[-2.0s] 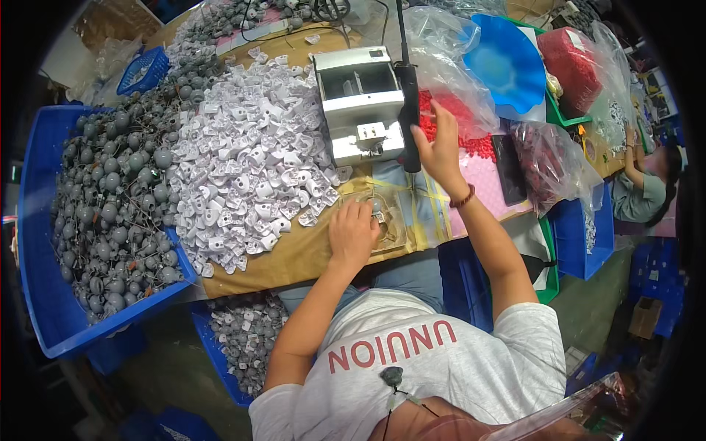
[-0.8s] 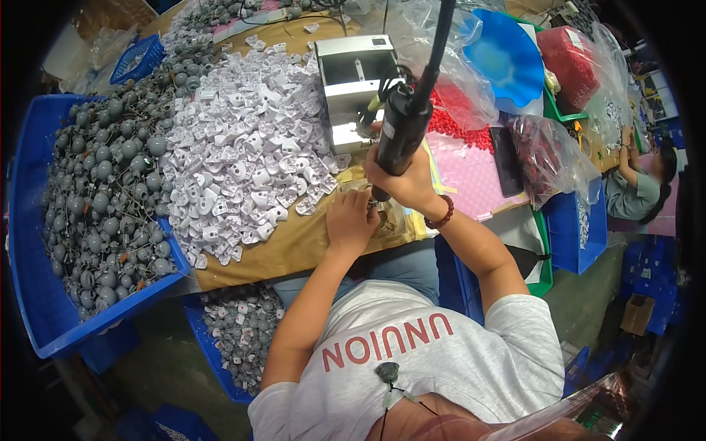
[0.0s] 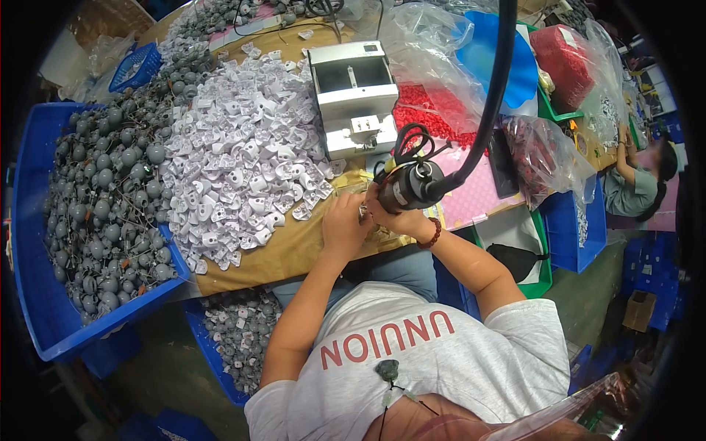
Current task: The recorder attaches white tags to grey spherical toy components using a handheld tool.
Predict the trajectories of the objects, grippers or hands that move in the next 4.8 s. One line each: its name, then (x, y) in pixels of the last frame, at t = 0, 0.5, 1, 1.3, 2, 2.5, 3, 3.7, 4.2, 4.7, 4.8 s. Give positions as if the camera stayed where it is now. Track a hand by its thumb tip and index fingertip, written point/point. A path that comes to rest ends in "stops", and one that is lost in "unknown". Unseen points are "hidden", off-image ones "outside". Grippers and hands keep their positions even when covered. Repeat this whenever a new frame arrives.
black electric screwdriver: (406, 187) (398, 155) (402, 110) stops
left hand: (370, 216)/(363, 202) (367, 213)/(359, 197) (366, 218)/(362, 202) (366, 218)/(363, 202) (268, 296)/(265, 279) (302, 220)/(304, 212) (370, 222)/(365, 210) (352, 218)/(347, 194) (190, 92)/(188, 86) (167, 73)/(161, 62) (173, 77)/(172, 57)
right hand: (361, 209)/(366, 194) (366, 181)/(373, 163) (390, 176)/(390, 159) (364, 183)/(363, 178) (380, 210)/(373, 203) (443, 144)/(444, 142) (441, 137)/(445, 136) (373, 218)/(371, 212) (377, 218)/(373, 206) (392, 174)/(388, 167) (382, 161)/(378, 152)

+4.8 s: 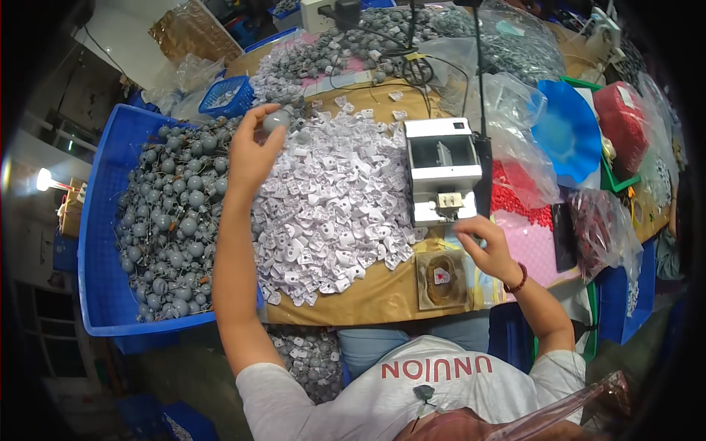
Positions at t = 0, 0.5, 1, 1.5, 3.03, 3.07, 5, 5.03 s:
black electric screwdriver: (483, 182) (483, 182) (483, 182) (483, 182) (483, 182) (483, 182) (456, 155) (456, 156)
grey ball component with rod: (276, 122) (411, 277) (428, 299) (432, 293) (461, 252) (460, 253) (442, 274) (442, 274)
left hand: (281, 131)/(278, 110) (399, 282)/(410, 267) (430, 304)/(426, 287) (438, 296)/(431, 280) (427, 295)/(439, 278) (427, 295)/(439, 278) (440, 280)/(438, 265) (440, 280)/(438, 265)
right hand: (461, 238)/(459, 229) (433, 283)/(417, 277) (452, 286)/(447, 279) (448, 290)/(443, 282) (464, 256)/(458, 245) (463, 258)/(456, 247) (432, 174)/(443, 153) (433, 181)/(444, 159)

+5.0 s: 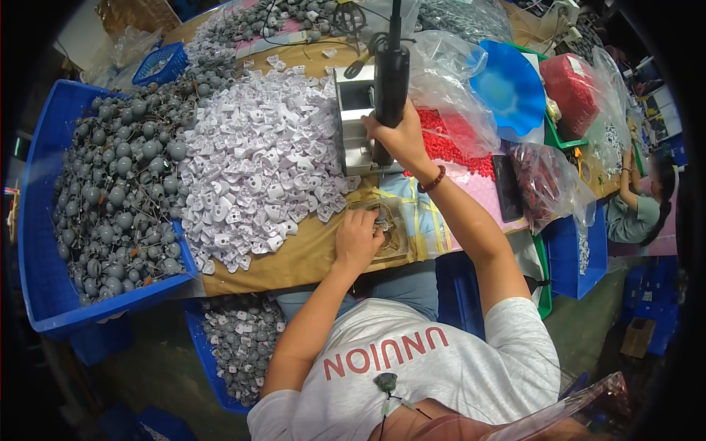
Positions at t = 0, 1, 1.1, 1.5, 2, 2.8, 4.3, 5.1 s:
black electric screwdriver: (389, 97) (414, 208) (415, 211) (401, 203) (435, 142) (421, 136) stops
left hand: (378, 231)/(375, 215) (378, 233)/(372, 220) (378, 232)/(373, 220) (378, 230)/(373, 216) (376, 233)/(374, 216) (377, 233)/(374, 218) (332, 256)/(334, 248) (378, 234)/(380, 216)
right hand: (364, 120)/(376, 99) (372, 225)/(377, 209) (371, 228)/(378, 211) (369, 219)/(377, 199) (436, 161)/(446, 144) (381, 185)/(381, 188) (451, 171)/(451, 163) (400, 218)/(403, 209)

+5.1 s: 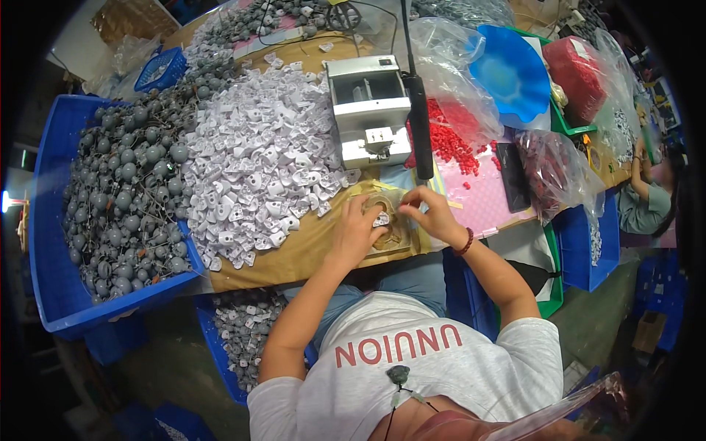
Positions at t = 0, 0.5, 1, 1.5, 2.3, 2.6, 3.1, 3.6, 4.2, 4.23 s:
grey ball component with rod: hidden hidden hidden (172, 89) (349, 249) (364, 257) (366, 257) (364, 249) hidden hidden
left hand: (380, 226)/(381, 208) (271, 177)/(265, 165) (199, 123)/(199, 119) (179, 97)/(178, 70) (360, 257)/(352, 242) (372, 260)/(368, 249) (372, 262)/(371, 253) (366, 255)/(366, 247) (378, 246)/(379, 221) (378, 246)/(379, 221)
right hand: (401, 210)/(404, 201) (389, 231)/(384, 221) (410, 212)/(409, 197) (413, 188)/(409, 179) (391, 230)/(384, 221) (388, 229)/(376, 218) (388, 233)/(377, 221) (390, 235)/(381, 220) (394, 227)/(386, 213) (395, 226)/(387, 212)

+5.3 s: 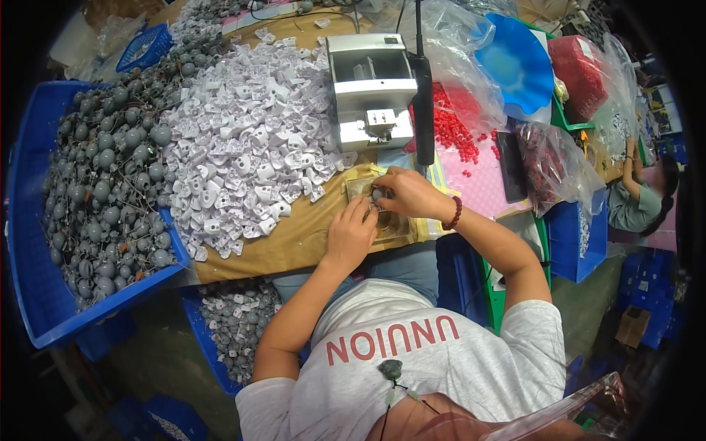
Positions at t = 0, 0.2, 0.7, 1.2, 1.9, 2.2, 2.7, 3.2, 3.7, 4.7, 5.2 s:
black electric screwdriver: (422, 110) (422, 110) (422, 110) (446, 80) (415, 121) (416, 149) (412, 160) (423, 196) (439, 164) (419, 109) (419, 109)
left hand: (370, 226)/(374, 212) (371, 224)/(374, 209) (375, 212)/(375, 194) (378, 211)/(375, 194) (379, 208)/(375, 194) (374, 211)/(373, 194) (375, 211)/(371, 198) (377, 212)/(377, 195) (378, 204)/(375, 187) (212, 212)/(203, 192) (298, 237)/(300, 227)
right hand: (381, 204)/(376, 186) (380, 202)/(375, 180) (415, 125)/(432, 101) (399, 97)/(416, 61) (381, 152)/(384, 119) (378, 177)/(387, 144) (376, 185)/(380, 165) (378, 212)/(379, 204) (402, 173)/(408, 168) (465, 144)/(464, 136) (467, 141)/(466, 139)

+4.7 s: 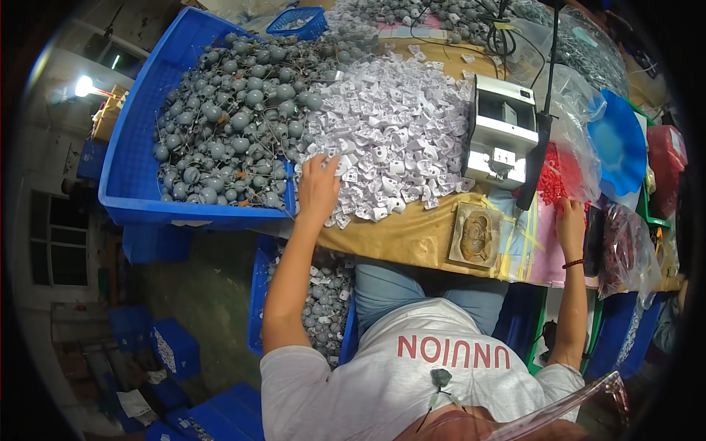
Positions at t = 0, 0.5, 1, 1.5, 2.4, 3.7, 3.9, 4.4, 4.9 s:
grey ball component with rod: hidden hidden hidden hidden (323, 134) (464, 245) (459, 254) (464, 248) hidden
white plastic tag: hidden (413, 221) (465, 229) (475, 230) stops
left hand: (336, 181)/(335, 161) (401, 233)/(408, 225) (458, 247)/(463, 240) (464, 237)/(467, 220) (309, 125)/(313, 117) (473, 248)/(468, 235) (467, 262)/(460, 243) (469, 255)/(465, 236) (462, 251)/(472, 229)
right hand: (562, 209)/(563, 201) (564, 208)/(564, 205) (565, 210)/(565, 202) (483, 239)/(485, 235) (502, 226)/(501, 214) (495, 249)/(492, 241) (484, 253)/(480, 241) stops

